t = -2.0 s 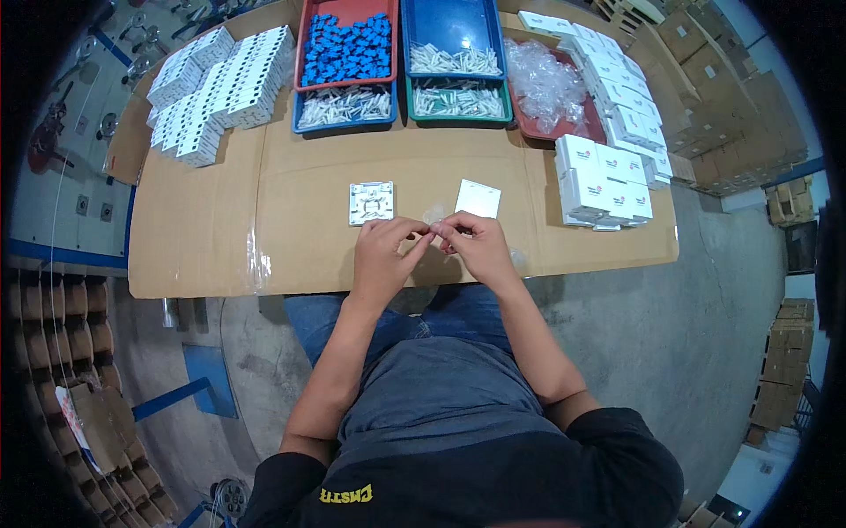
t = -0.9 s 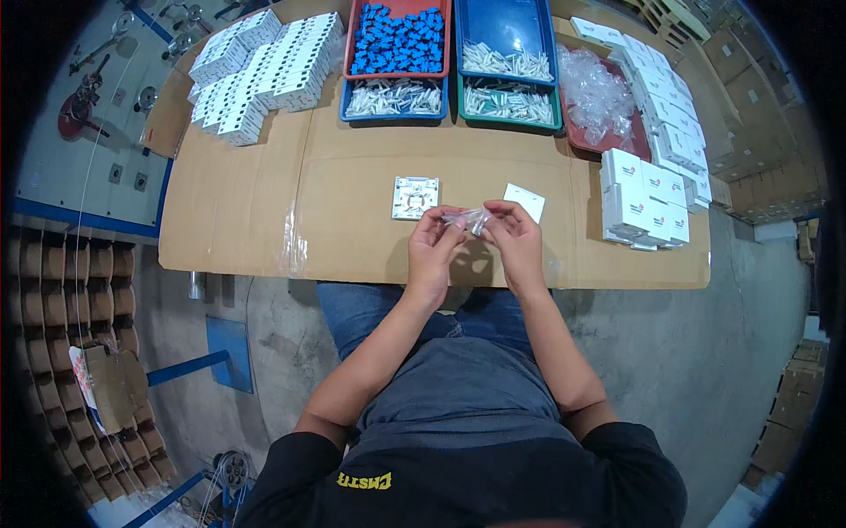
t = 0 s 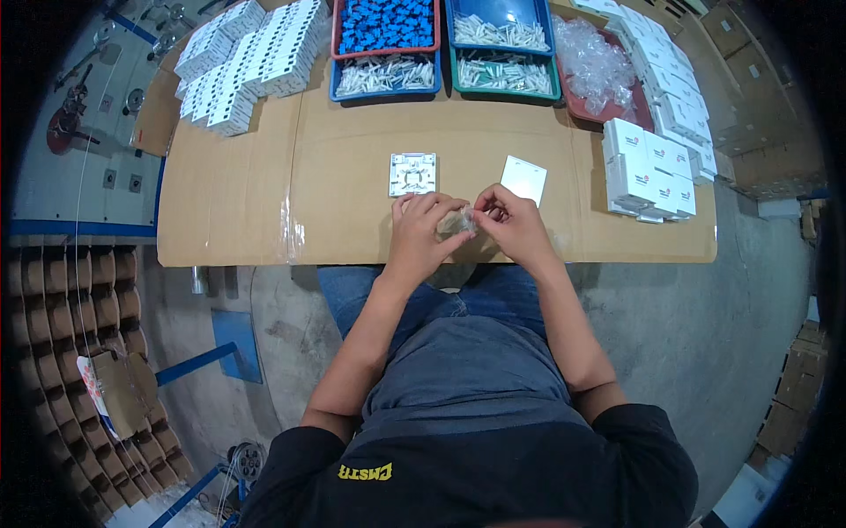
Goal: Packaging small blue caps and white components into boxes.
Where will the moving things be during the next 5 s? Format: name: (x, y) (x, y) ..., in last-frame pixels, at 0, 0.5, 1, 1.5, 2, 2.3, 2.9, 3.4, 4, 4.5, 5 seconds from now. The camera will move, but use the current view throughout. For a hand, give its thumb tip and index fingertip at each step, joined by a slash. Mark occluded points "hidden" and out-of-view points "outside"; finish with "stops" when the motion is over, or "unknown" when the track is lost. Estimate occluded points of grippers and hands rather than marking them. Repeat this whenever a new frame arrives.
small clear plastic bag: (461, 219) (456, 226) (428, 209) (386, 194) (381, 194) (386, 192) (396, 191) (384, 194) (387, 195) (397, 194) (402, 191)
small white component: hidden hidden hidden hidden (412, 86) (405, 169) (403, 172) hidden hidden hidden hidden
small white component: hidden hidden hidden hidden hidden hidden hidden (498, 76) (512, 78) (417, 173) (416, 169)
left hand: (469, 234)/(462, 205) (469, 231)/(461, 210) (444, 215)/(429, 198) (403, 191)/(383, 184) (401, 189)/(381, 182) (407, 188)/(386, 178) (408, 193)/(391, 180) (397, 192)/(384, 184) (401, 192)/(386, 184) (412, 194)/(395, 179) (412, 192)/(395, 179)
right hand: (475, 212)/(480, 209) (475, 219)/(469, 212) (458, 175)/(452, 171) (411, 78)/(420, 74) (399, 91)/(403, 87) (409, 166)/(406, 158) (409, 168)/(409, 167) (498, 81)/(496, 78) (505, 76)/(506, 73) (424, 166)/(425, 162) (421, 165)/(420, 161)

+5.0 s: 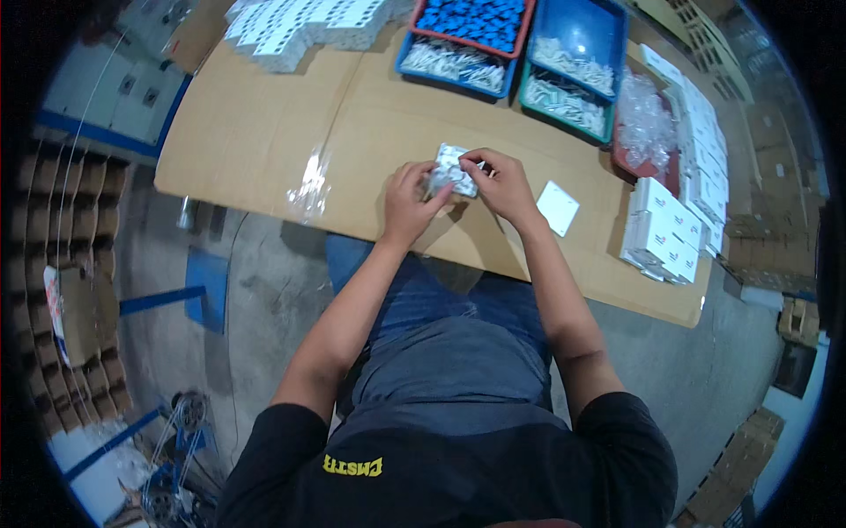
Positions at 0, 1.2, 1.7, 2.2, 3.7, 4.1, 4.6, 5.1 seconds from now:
small white component: hidden (563, 65) (526, 107) (440, 169) hidden hidden hidden hidden
small white component: hidden hidden hidden hidden hidden hidden (472, 128) (456, 158)
right hand: (465, 163)/(464, 158) (563, 66)/(565, 66) (523, 104)/(523, 103) (444, 170)/(446, 166) (478, 77)/(476, 72) (477, 68)/(480, 64) (469, 127)/(469, 123) (461, 160)/(462, 159)

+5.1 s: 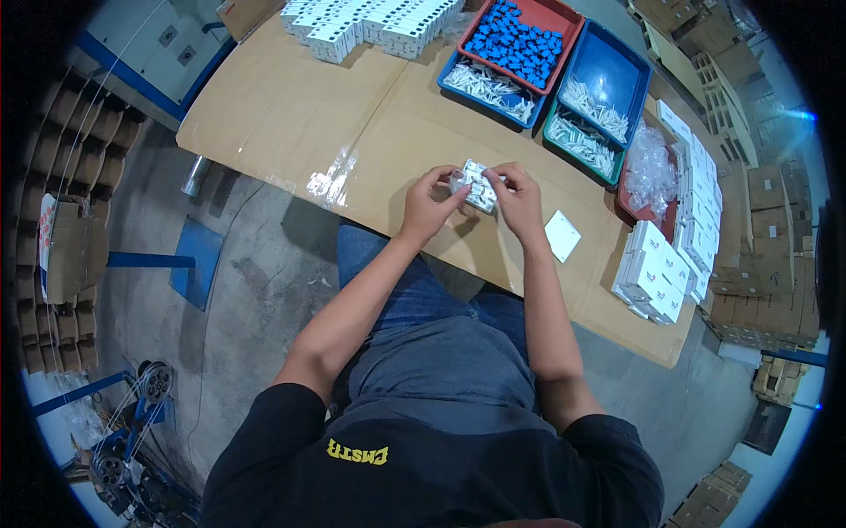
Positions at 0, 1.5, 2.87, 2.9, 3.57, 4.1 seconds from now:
small clear plastic bag: (455, 183) (459, 215) (490, 219) (490, 218) (494, 210) (495, 212)
left hand: (469, 189)/(462, 173) (451, 193)/(477, 210) (493, 212)/(503, 222) (492, 213)/(501, 221) (490, 206)/(498, 210) (488, 204)/(488, 200)
right hand: (488, 175)/(488, 175) (601, 150)/(606, 147) (507, 225)/(509, 215) (506, 225)/(509, 216) (511, 214)/(508, 208) (508, 217)/(507, 212)

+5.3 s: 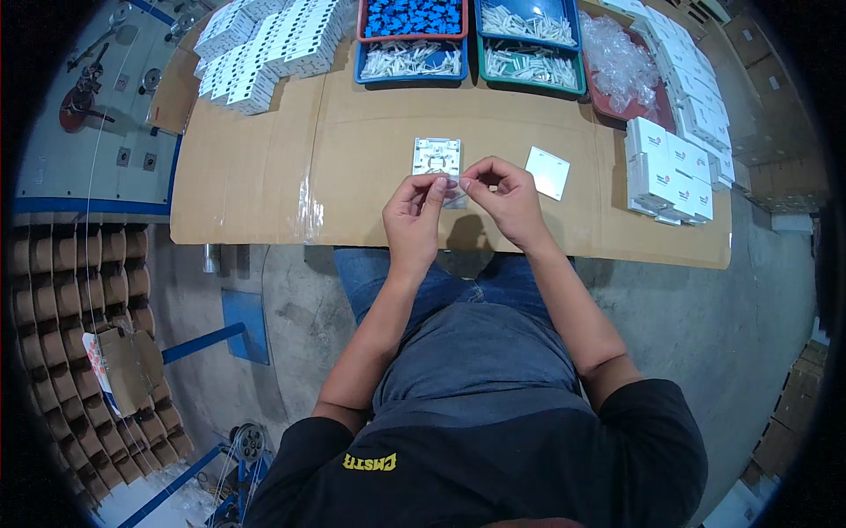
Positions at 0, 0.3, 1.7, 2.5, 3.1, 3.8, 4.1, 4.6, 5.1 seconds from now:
small clear plastic bag: (453, 191) (454, 192) (432, 164) (442, 169) (445, 177) (441, 168) (438, 166) stops
left hand: (439, 180)/(444, 175) (443, 182)/(446, 178) (427, 164)/(423, 154) (434, 167)/(428, 162) (440, 175)/(433, 167) (439, 189)/(432, 171) (440, 191)/(431, 172) (441, 184)/(429, 164) (440, 184)/(421, 152)
right hand: (462, 185)/(463, 179) (461, 186)/(461, 182) (449, 164)/(445, 159) (459, 169)/(464, 169) (457, 171)/(461, 168) (458, 167)/(459, 165) (452, 164)/(456, 163) (452, 161)/(454, 160) (456, 160)/(454, 155)

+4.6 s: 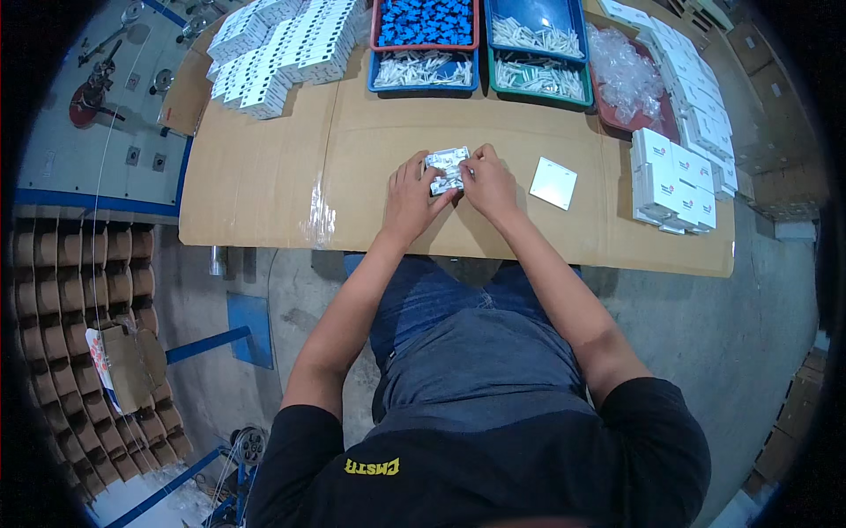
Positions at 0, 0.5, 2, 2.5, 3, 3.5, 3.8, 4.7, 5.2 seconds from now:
white square lid: (554, 183) (554, 183) (554, 183) (554, 183) (554, 183) (554, 183) (554, 183) (553, 184) (525, 189)
small blue cap: hidden hidden outside (463, 28) (443, 144) (435, 157) stops
left hand: (451, 193)/(440, 173) (451, 193)/(433, 161) (456, 194)/(426, 154) (453, 197)/(423, 156) (452, 194)/(421, 153) (453, 193)/(423, 153) (453, 192)/(423, 152) (451, 192)/(419, 150) (437, 177)/(427, 152)
right hand: (463, 171)/(464, 169) (466, 169)/(464, 165) outside (474, 33)/(461, 19) (445, 155)/(442, 137) (444, 166)/(437, 149) (443, 168)/(437, 151) (559, 190)/(578, 171) (537, 176)/(549, 163)

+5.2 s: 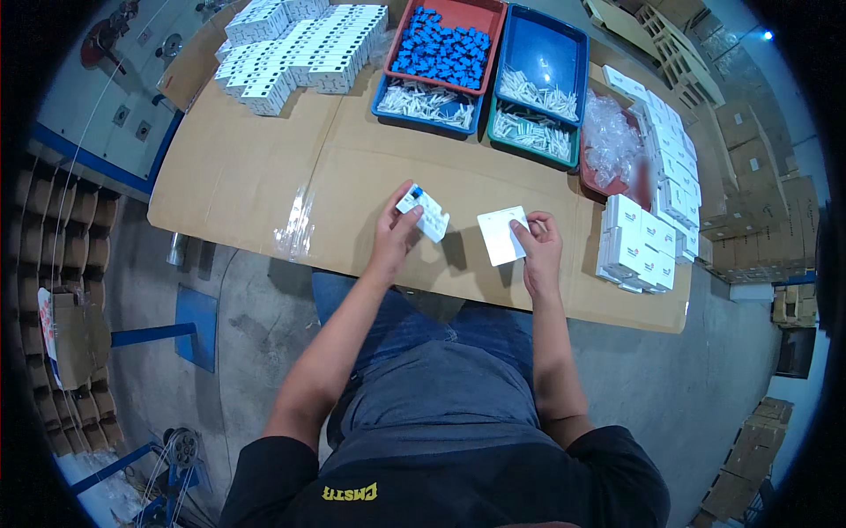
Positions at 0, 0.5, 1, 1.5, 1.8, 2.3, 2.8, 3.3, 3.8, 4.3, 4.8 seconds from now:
small clear plastic bag: (426, 215) (441, 235) (458, 256) (448, 255) (452, 255) hidden hidden hidden hidden hidden hidden
white square box base: (423, 213) (452, 251) (457, 255) (449, 254) (453, 254) (451, 256) (454, 257) (452, 258) (457, 255) (455, 256) (459, 227)
white square lid: (504, 235) (484, 244) (517, 227) (517, 221) (517, 223) (473, 243) (458, 253) (457, 254) (462, 252) (458, 253) (462, 225)
small blue cap: (416, 193) (444, 213) (476, 237) (466, 240) (470, 241) hidden hidden hidden hidden hidden hidden
left hand: (422, 210)/(415, 184) (455, 235)/(472, 225) (441, 221)/(483, 224) (425, 220)/(472, 226) (427, 219)/(473, 227) (426, 219)/(470, 225) (435, 218)/(471, 227) (436, 216)/(474, 227) (441, 213)/(477, 222) (432, 217)/(472, 227) (444, 232)/(449, 214)
right hand: (515, 224)/(527, 213) (485, 276)/(487, 218) (533, 221)/(529, 208) (534, 203)/(503, 205) (538, 203)/(495, 204) (463, 266)/(473, 215) (455, 286)/(452, 232) (455, 289)/(450, 235) (457, 288)/(456, 231) (454, 291)/(449, 235) (477, 242)/(485, 214)

